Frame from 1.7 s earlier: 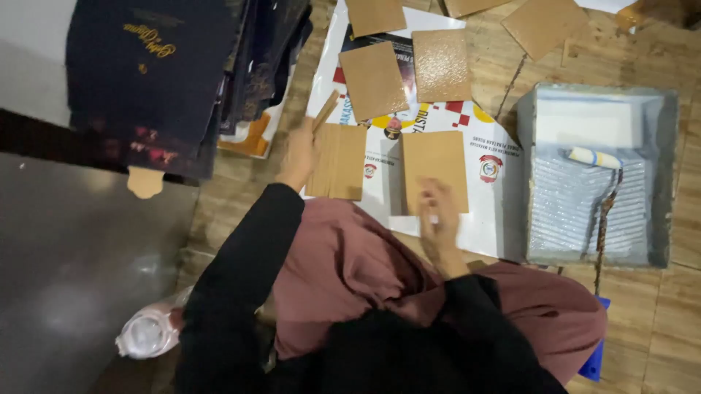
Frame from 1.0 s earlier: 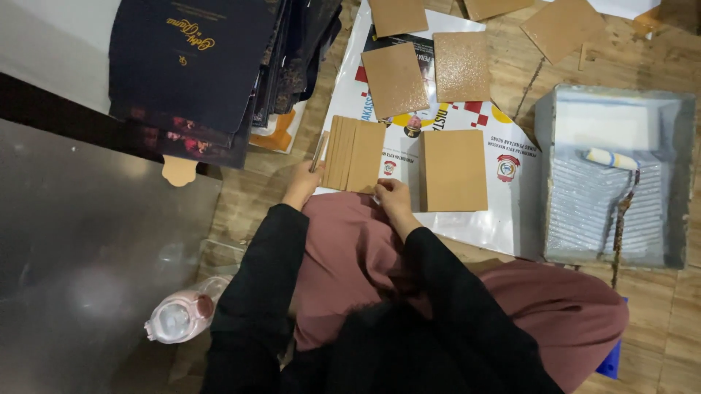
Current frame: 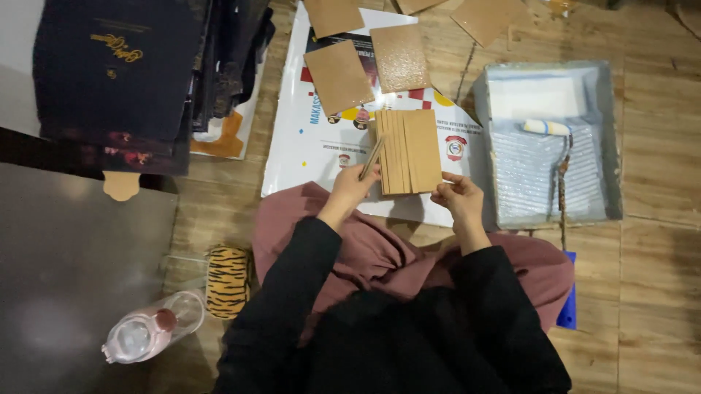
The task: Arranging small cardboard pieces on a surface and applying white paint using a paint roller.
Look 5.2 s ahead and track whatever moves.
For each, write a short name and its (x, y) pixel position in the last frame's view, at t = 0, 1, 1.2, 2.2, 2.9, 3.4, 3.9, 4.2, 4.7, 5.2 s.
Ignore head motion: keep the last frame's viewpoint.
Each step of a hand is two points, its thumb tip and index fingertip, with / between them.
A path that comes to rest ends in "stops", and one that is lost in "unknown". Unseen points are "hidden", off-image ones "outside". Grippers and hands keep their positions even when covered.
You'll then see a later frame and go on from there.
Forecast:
bunch of thin cardboard strips: (372, 158) (299, 123) (279, 145) (281, 181) stops
single thin cardboard strip: hidden hidden hidden (427, 150) (340, 166) (317, 154) (319, 165) stops
paint roller with blue handle: (562, 202) (562, 202) (562, 202) (562, 202) (562, 202) (562, 202) (584, 202) (579, 185) (577, 180) (604, 214)
left hand: (375, 174)/(378, 173) (305, 139)/(302, 131) (280, 158)/(273, 157) (348, 190)/(346, 176) (347, 174)/(347, 171) (351, 177)/(326, 146) (389, 224)/(368, 176) stops
right hand: (442, 187)/(446, 176) (418, 184)/(426, 182) (416, 187)/(423, 186) (427, 178)/(432, 181) (403, 186)/(401, 176) (569, 257)/(593, 241) (589, 253)/(590, 218) (596, 232)/(592, 199) (601, 230)/(588, 193) (639, 265)/(624, 231)

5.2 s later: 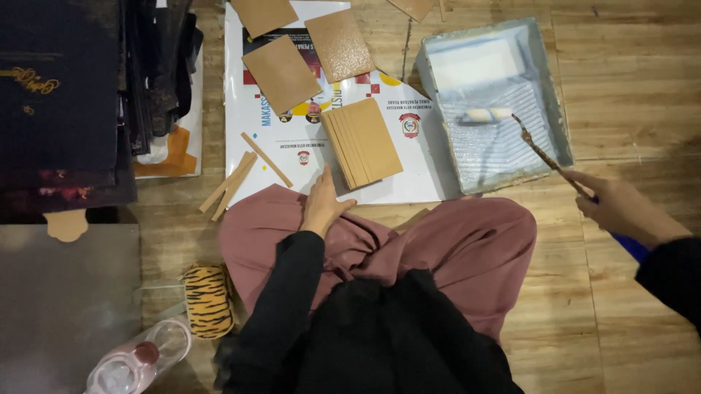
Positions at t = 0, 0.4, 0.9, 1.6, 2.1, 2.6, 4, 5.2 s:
paint roller with blue handle: (548, 161) (458, 195) (412, 207) (396, 179) (393, 178) (419, 220) (525, 185) (524, 165)
left hand: (352, 203)/(326, 166) (359, 191)/(329, 165) (387, 224)/(375, 182) (385, 227)/(374, 183) (385, 225)/(371, 181) (380, 233)/(365, 196) (326, 194)/(300, 170) (324, 164)/(331, 165)
right hand: (583, 203)/(567, 174) (510, 263)/(491, 213) (455, 266)/(438, 226) (435, 233)/(412, 195) (423, 236)/(413, 194) (461, 294)/(445, 246) (557, 249)/(561, 201) (395, 174)/(400, 167)

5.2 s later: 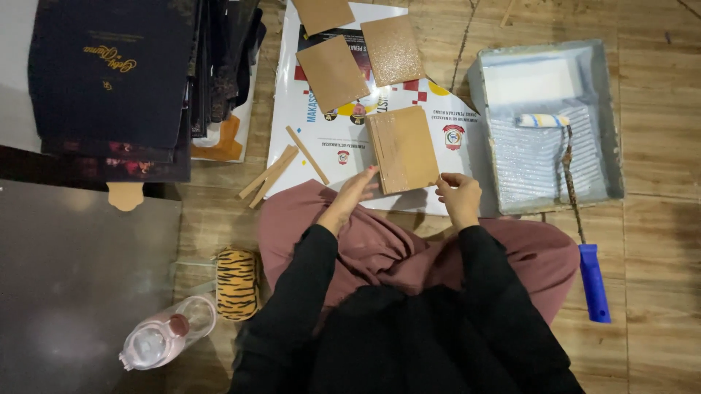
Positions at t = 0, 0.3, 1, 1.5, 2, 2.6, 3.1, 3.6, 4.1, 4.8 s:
cardboard sheet topped with a row of strips: (404, 149) (407, 152) (433, 65) outside (459, 4) stops
paint roller with blue handle: (572, 194) (572, 194) (572, 194) (572, 194) (572, 194) (576, 197) (588, 174) (566, 166) (570, 181) (553, 147)
left hand: (371, 165)/(375, 167) (368, 164)/(376, 166) (349, 151)/(367, 153) (350, 149)/(372, 151) (351, 149)/(371, 153) (353, 162)/(370, 163) (369, 171)/(373, 163) (373, 172)/(377, 167) stops
right hand: (439, 182)/(444, 176) (438, 185)/(440, 183) (457, 109)/(458, 107) (464, 37)/(464, 35) (505, 59)/(504, 48) (581, 254)/(594, 235) (603, 221)/(599, 190) (586, 217)/(581, 184) (594, 239)/(588, 200) (580, 197)/(570, 162)

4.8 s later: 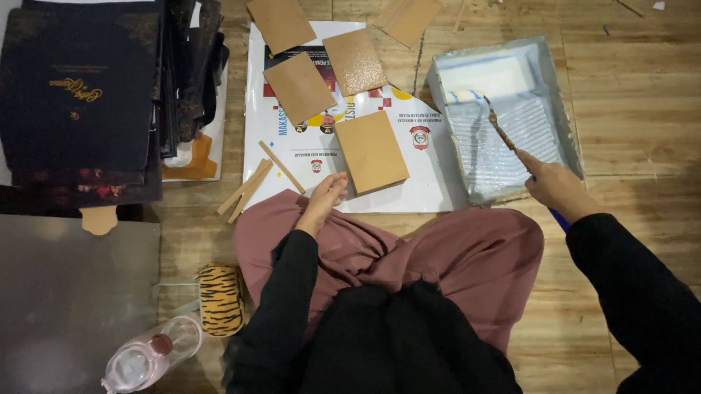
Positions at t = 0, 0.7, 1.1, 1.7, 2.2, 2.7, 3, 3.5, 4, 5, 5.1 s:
bunch of thin cardboard strips: (248, 189) (248, 189) (248, 189) (248, 189) (250, 187) (260, 187) (258, 183) (250, 171) (237, 141) (267, 149) (260, 148)
single thin cardboard strip: (282, 166) (282, 166) (282, 166) (282, 166) (282, 166) (282, 166) (277, 166) (280, 171) (303, 151) (275, 145) (270, 145)
paint roller with blue handle: (506, 140) (529, 169) (545, 195) (543, 172) (528, 169) stops
left hand: (342, 181)/(345, 176) (344, 181)/(347, 177) (343, 181)/(345, 177) (342, 187)/(340, 178) (261, 200)/(245, 180) (257, 186)/(251, 187) (254, 191)/(255, 190) (249, 182)/(249, 179) (245, 152)/(249, 149) (275, 148)/(283, 150) (271, 148)/(279, 150)
right hand: (535, 184)/(522, 152) (565, 219)/(547, 185) (570, 237)/(560, 207) (562, 209)/(560, 183) (542, 206)/(558, 184) (302, 184)/(302, 176) (298, 189)/(303, 180) (306, 192)/(309, 188) (315, 183)/(317, 178) (327, 184)/(323, 173) (353, 178)/(347, 169)

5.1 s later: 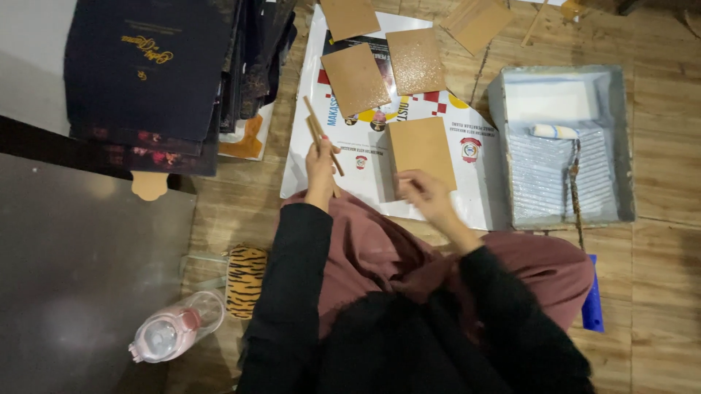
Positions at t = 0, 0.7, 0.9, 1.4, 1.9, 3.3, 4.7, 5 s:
bunch of thin cardboard strips: (315, 138) (316, 134) (311, 133) (314, 141) (348, 163) (377, 186) stops
single thin cardboard strip: (323, 136) (318, 121) (307, 122) (303, 134) (321, 143) (334, 153) stops
paint roller with blue handle: (576, 202) (576, 202) (576, 202) (576, 202) (576, 202) (589, 201) (476, 201) (480, 203)
brown cardboard rectangle: (422, 154) (422, 154) (422, 154) (422, 154) (422, 154) (422, 154) (422, 154) (344, 153)
left hand: (324, 139)/(331, 142) (311, 139)/(312, 137) (307, 149)/(301, 140) (306, 152)/(291, 142) (326, 149)/(301, 137) (401, 195)/(396, 188) (399, 200)/(396, 200) (368, 178)/(366, 177)
right hand: (407, 185)/(401, 174) (500, 197)/(499, 184) (518, 182)/(553, 149) (520, 180)/(564, 148) (522, 182)/(564, 152) (596, 250)/(602, 226) (503, 262)/(490, 219) (508, 263)/(496, 226)

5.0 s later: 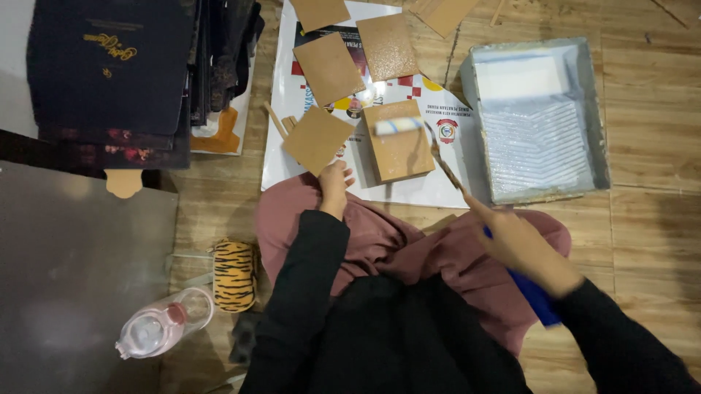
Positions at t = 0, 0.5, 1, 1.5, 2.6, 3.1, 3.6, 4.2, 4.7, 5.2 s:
paint roller with blue handle: (451, 177) (453, 170) (469, 210) (445, 206) (461, 230) (432, 159) (429, 181) (465, 188) (457, 146) (479, 223)
brown cardboard rectangle: (318, 140) (309, 135) (312, 112) (285, 92) (305, 99) (308, 102) (313, 105) (316, 101) (314, 104) (313, 107)
left hand: (344, 163)/(342, 163) (317, 156)/(326, 155) (312, 138)/(327, 137) (289, 136)/(297, 133) (302, 136)/(313, 136) (302, 135)/(312, 139) (306, 136)/(316, 140) stops
right hand: (478, 231)/(466, 197) (476, 220)/(463, 185) (503, 277)/(489, 236) (489, 276)/(470, 229) (504, 310)/(487, 257) (456, 211)/(446, 178) (459, 238)/(448, 203) (491, 251)/(484, 205) (470, 189)/(463, 153) (521, 291)/(503, 246)

